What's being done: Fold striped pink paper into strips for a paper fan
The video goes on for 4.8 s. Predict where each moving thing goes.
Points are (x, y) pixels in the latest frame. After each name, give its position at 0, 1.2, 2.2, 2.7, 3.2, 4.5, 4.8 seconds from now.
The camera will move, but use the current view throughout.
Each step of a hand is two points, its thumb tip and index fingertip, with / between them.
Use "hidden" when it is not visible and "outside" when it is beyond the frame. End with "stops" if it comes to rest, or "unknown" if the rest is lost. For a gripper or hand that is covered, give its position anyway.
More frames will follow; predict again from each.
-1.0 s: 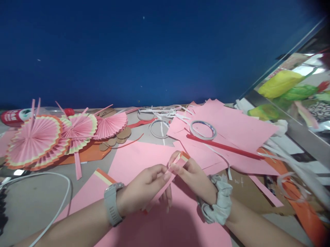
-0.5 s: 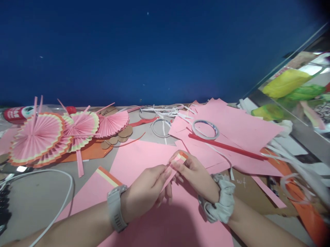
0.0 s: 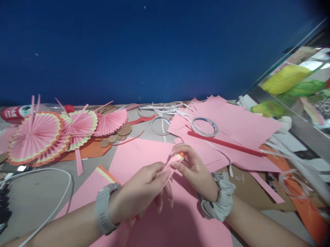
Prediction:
pleated pink paper with orange and yellow striped ends: (163, 180) (156, 191) (161, 192) (163, 194) (160, 198) stops
left hand: (172, 168)/(173, 183) (171, 174)/(175, 190) (174, 177)/(174, 196) (172, 174)/(172, 200) (173, 174)/(174, 194) (175, 174)/(184, 188) (174, 173)/(178, 188)
right hand: (173, 163)/(174, 153) (190, 161)/(174, 169) (170, 166)/(174, 174) (170, 165)/(174, 174) (167, 166)/(173, 173) (169, 164)/(175, 173) (170, 161)/(175, 174)

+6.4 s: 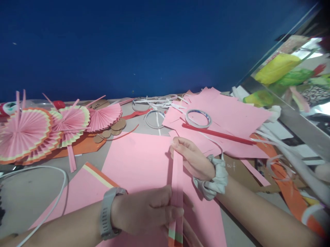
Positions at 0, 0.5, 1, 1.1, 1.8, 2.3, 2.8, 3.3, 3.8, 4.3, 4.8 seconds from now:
pleated pink paper with orange and yellow striped ends: (177, 188) (179, 189) (174, 189) (168, 187) (160, 169) (162, 168) (162, 171) (162, 175) (165, 180) (167, 186) (163, 190)
left hand: (188, 210)/(196, 221) (193, 235)/(203, 199) (176, 178)/(191, 193) (172, 171)/(176, 188) (167, 163)/(168, 168) (163, 161)/(164, 164) (159, 159)/(162, 167) (161, 159)/(163, 173) (168, 172)/(165, 184) (171, 172)/(173, 181) (171, 176)/(175, 203)
right hand: (171, 143)/(180, 151) (172, 143)/(179, 152) (170, 149)/(178, 156) (172, 146)/(176, 156) (165, 159)/(159, 151) (164, 158)/(164, 156) (164, 158)/(161, 154) (164, 162)/(155, 155) (162, 164)/(155, 151) (164, 160)/(161, 164) (167, 167)/(162, 156)

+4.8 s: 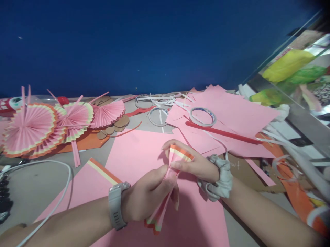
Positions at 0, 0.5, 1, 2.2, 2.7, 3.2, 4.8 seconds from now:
pleated pink paper with orange and yellow striped ends: (167, 187) (165, 186) (164, 180) (159, 188) (159, 192) (163, 195) (174, 209)
left hand: (175, 173)/(179, 201) (175, 171)/(178, 196) (170, 163)/(173, 182) (165, 160)/(165, 151) unknown
right hand: (171, 165)/(165, 154) (167, 164)/(168, 165) (168, 157)/(171, 157) (165, 154)/(169, 161) (164, 158)/(167, 163) (163, 161)/(165, 155) unknown

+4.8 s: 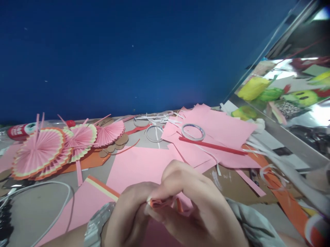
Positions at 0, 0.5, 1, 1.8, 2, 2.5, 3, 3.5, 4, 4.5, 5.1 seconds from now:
pleated pink paper with orange and yellow striped ends: (161, 210) (148, 224) (151, 220) (142, 211) (145, 203) (151, 194) (151, 183) (152, 185) (150, 179) (142, 195) (141, 198)
left hand: (152, 210)/(164, 198) (140, 220)/(151, 219) (146, 209)/(162, 205) (150, 177)/(160, 187) (150, 173)/(154, 189) (156, 173)/(149, 195) (155, 175)/(152, 189) (150, 183)/(152, 190) (148, 176)/(143, 191) (152, 173)/(148, 188) (152, 174)/(138, 192)
right hand: (153, 207)/(157, 211) (126, 220)/(128, 239) (132, 209)/(138, 230) (158, 162)/(164, 173) (162, 156)/(171, 169) (164, 148)/(173, 158) (166, 151)/(172, 158) (188, 154)/(178, 167) (171, 150)/(176, 158) (158, 159)/(167, 172) (158, 160)/(166, 174)

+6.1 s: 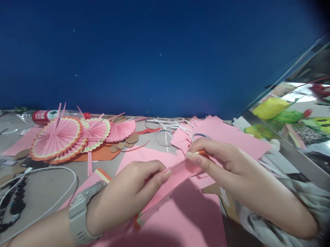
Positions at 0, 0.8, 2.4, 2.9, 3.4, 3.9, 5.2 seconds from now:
pleated pink paper with orange and yellow striped ends: (169, 184) (175, 174) (195, 149) (181, 163) (178, 166) (178, 171) (175, 187)
left hand: (170, 174)/(155, 190) (170, 176)/(161, 195) (159, 151)/(159, 158) (162, 156)/(165, 160) (155, 154)/(157, 160) (167, 166)/(163, 163) (162, 183)/(162, 187)
right hand: (189, 153)/(199, 167) (200, 145)/(206, 159) unknown

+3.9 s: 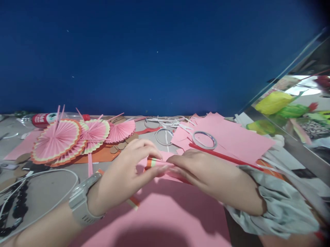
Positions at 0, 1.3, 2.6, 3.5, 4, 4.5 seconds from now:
pleated pink paper with orange and yellow striped ends: (178, 171) (175, 187) (174, 186) (180, 184) (185, 181) (189, 177)
left hand: (166, 166)/(163, 163) (161, 184)/(162, 187) (156, 186)/(149, 190) (159, 182)/(145, 185) (158, 178)/(158, 164) (162, 179)/(154, 184)
right hand: (169, 170)/(176, 173) (177, 181)/(183, 188) (186, 182)/(192, 186) (209, 176)/(210, 187) unknown

